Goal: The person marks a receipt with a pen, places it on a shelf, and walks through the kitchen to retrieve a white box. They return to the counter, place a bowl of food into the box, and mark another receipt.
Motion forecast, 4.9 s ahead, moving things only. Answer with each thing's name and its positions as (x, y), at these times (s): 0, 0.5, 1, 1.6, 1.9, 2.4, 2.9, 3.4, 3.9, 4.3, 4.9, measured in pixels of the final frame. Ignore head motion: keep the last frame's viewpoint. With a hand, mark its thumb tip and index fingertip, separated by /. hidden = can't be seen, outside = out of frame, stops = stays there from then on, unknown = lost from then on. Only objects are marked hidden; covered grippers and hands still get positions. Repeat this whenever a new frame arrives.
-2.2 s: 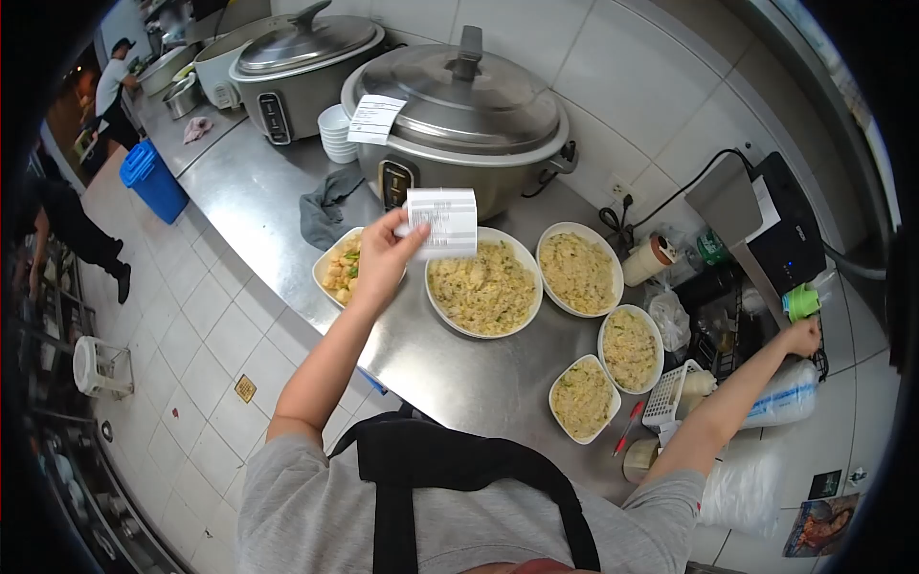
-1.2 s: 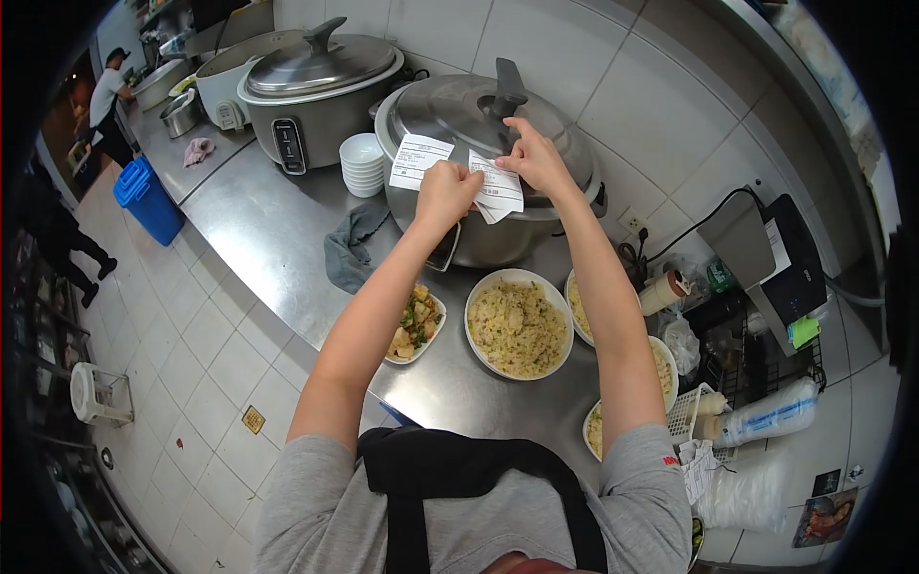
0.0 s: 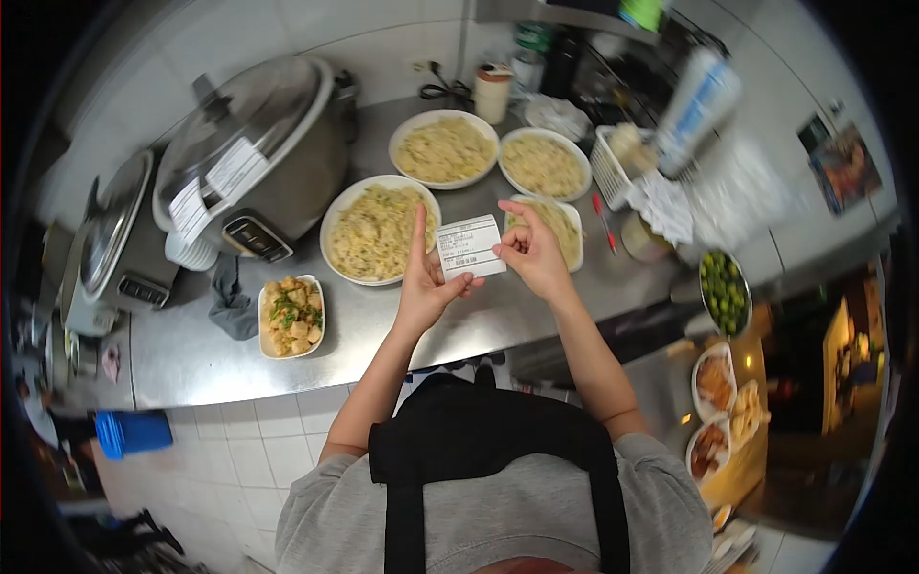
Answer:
short white receipt: (470, 247) (485, 326) (431, 256) (366, 154) (367, 160) (368, 166) (535, 212) hidden hidden hidden outside
white paper box: hidden hidden hidden hidden hidden hidden (857, 418) outside outside outside outside
left hand: (467, 272)/(416, 206) (471, 344)/(451, 260) (435, 299)/(448, 257) (392, 193)/(378, 151) (394, 198)/(379, 155) (393, 202)/(376, 160) (477, 249)/(555, 219) outside outside outside outside
right hand: (495, 246)/(500, 206) (511, 333)/(535, 294) (518, 211)/(523, 161) unknown

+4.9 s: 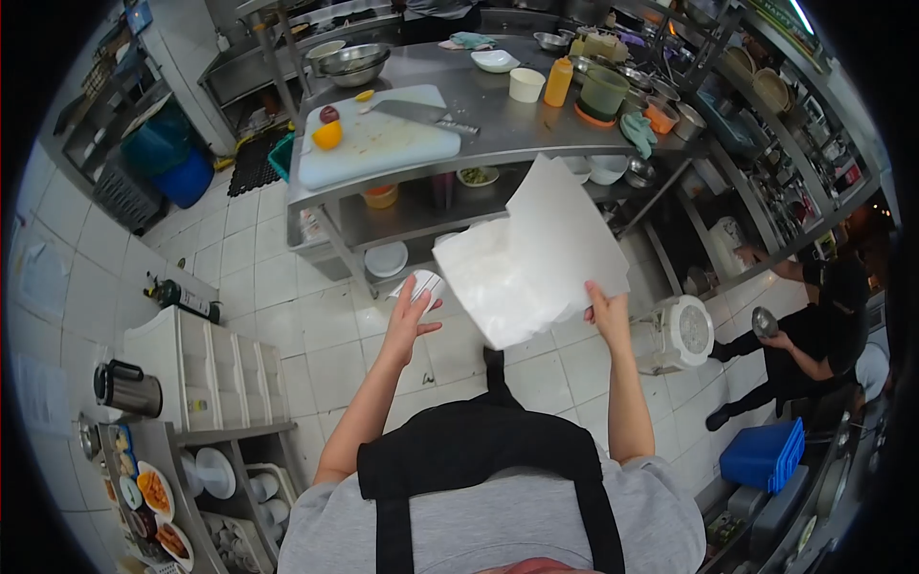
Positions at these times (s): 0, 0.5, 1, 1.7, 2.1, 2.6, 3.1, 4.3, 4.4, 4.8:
short white receipt: (419, 288) (454, 221) (471, 194) (464, 113) (454, 117) (445, 132) (425, 88) (449, 65) (438, 60) outside
white paper box: (531, 255) (594, 108) (640, 122) (621, 37) (604, 52) (606, 46) (568, 20) (545, 56) stops
left hand: (424, 289)/(415, 274) (463, 221)/(440, 212) (477, 194)/(455, 185) (469, 119)/(454, 106) (459, 121)/(443, 110) (453, 138)/(433, 123) (434, 92)/(416, 84) (471, 75)/(442, 56) (465, 75)/(433, 56) (303, 310)/(261, 327)
right hand: (589, 276)/(588, 285) (623, 121)/(628, 134) (670, 135)/(669, 146) (635, 50)/(635, 54) (626, 60)/(627, 63) (601, 46)/(611, 37) (555, 40)/(552, 37) (454, 55)/(436, 40) (443, 45)/(427, 31) outside

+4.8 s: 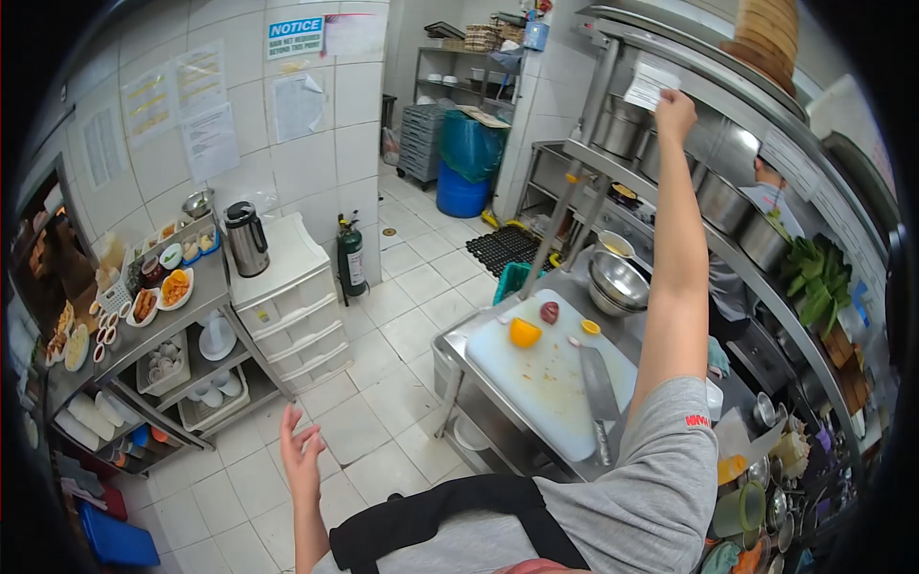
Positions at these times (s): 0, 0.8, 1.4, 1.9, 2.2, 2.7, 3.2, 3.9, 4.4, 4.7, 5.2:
white dish of pale fried strips: hidden (66, 319) (66, 319) (66, 319) (66, 319) (66, 319) (66, 319) (66, 319) (74, 307) (82, 305) (85, 310)
left hand: (319, 434)/(292, 401) (206, 430)/(188, 416) (144, 447)/(138, 444) (79, 445)/(79, 442) (66, 438)/(66, 434) unknown
right hand: (666, 96)/(663, 85) (372, 198)/(372, 182) (164, 368)/(172, 371) (102, 442)/(105, 444) (101, 424)/(103, 425) (76, 419)/(77, 420) (54, 398)/(55, 401) (80, 317)/(80, 314) (83, 303)/(86, 299) (91, 301)/(94, 297) (97, 308)/(97, 307)

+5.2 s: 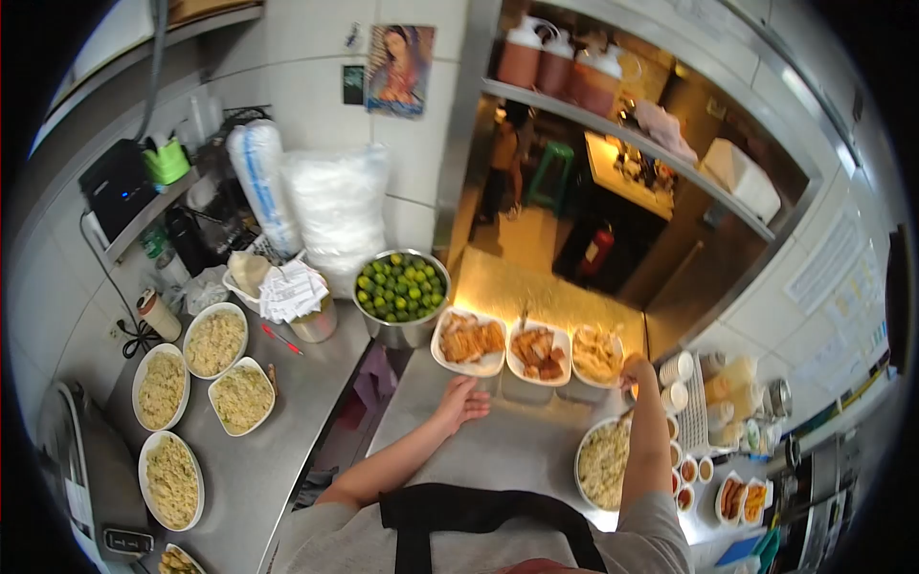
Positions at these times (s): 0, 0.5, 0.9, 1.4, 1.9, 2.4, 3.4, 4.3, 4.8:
left hand: (473, 374)/(470, 373) (443, 356)/(429, 337) (427, 412)/(428, 408) (414, 435)/(414, 437) (414, 435)/(414, 438) (416, 435)/(417, 437) (416, 433)/(422, 437) (466, 466)/(459, 466) (472, 468)/(461, 466)
right hand: (620, 374)/(621, 371) (578, 285)/(588, 259) (474, 405)/(477, 396) (477, 480)/(489, 466) (474, 480)/(487, 466) (473, 481)/(488, 468) (588, 517)/(595, 505) (787, 354)/(785, 354) (831, 434)/(827, 434)

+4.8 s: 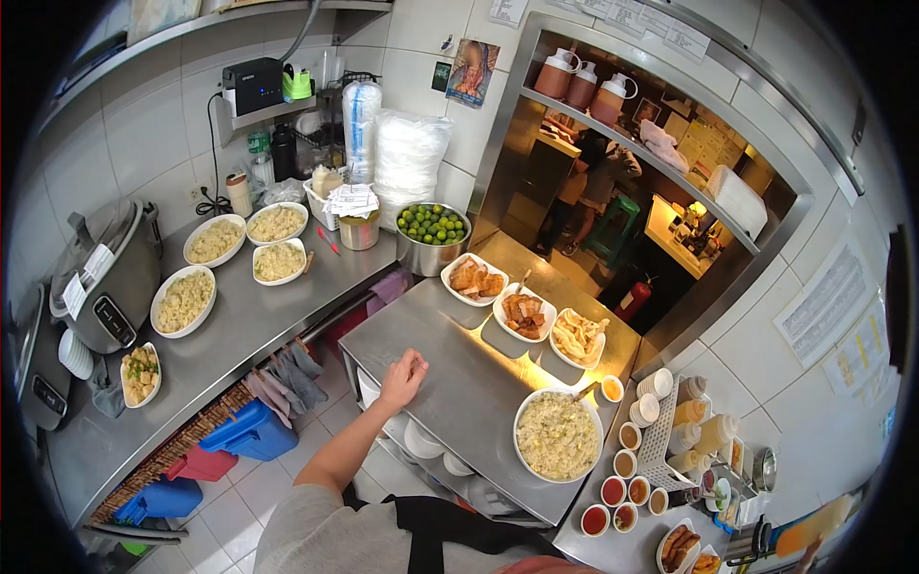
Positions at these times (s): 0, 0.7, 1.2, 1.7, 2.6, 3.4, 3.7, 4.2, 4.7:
white dish of orange food: (707, 563) (706, 567) (585, 449) (454, 378) (453, 377) (451, 370) (450, 368) stops
left hand: (425, 361)/(418, 359) (422, 363)/(419, 364) (309, 309)/(311, 311) (273, 303)/(274, 307) (284, 312)/(280, 308) (279, 308)/(277, 304) (277, 308)/(276, 306) (281, 311)/(278, 310) (284, 350)/(282, 344)
right hand: (808, 506)/(804, 507) (712, 572)/(705, 569) (571, 485)/(569, 474) (453, 401)/(454, 394) (465, 394)/(471, 388) (462, 399)/(473, 386) (461, 396)/(474, 385) (459, 395)/(475, 384) (453, 392)/(464, 382)

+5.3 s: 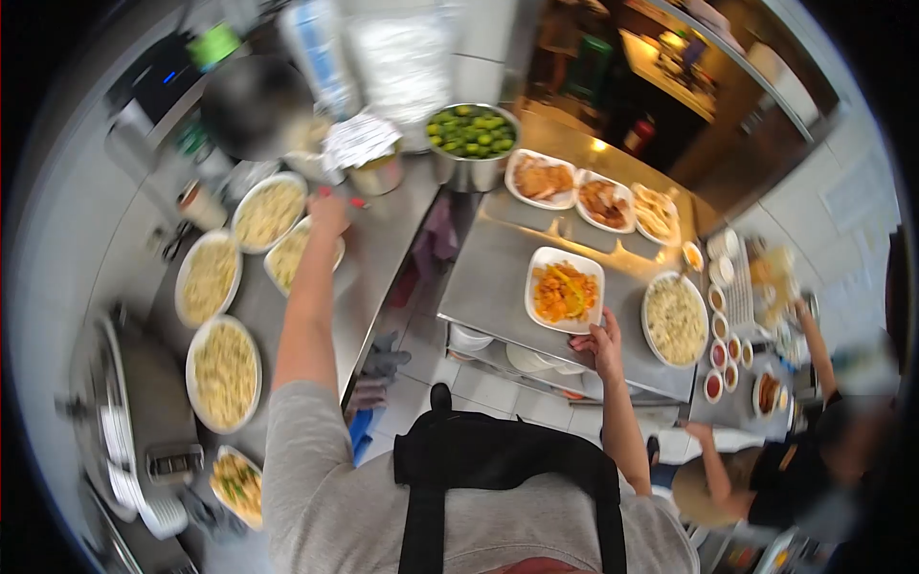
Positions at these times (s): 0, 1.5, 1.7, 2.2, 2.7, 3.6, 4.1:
long white receipt: hidden hidden hidden (265, 102) (257, 393) (280, 396) (284, 395)
red pen: (349, 199) (349, 199) (349, 199) (349, 199) (327, 195) (348, 349) (353, 359)
left hand: (337, 214)/(338, 207) (447, 277)/(436, 256) (402, 269)/(393, 251) (305, 295)/(291, 281) (302, 383)/(269, 391) (322, 396)/(287, 384) (320, 397)/(283, 393)
right hand: (597, 319)/(599, 303) (585, 136)/(590, 125) outside outside (340, 205)/(334, 199) (310, 381)/(305, 377) (315, 391)/(318, 385)

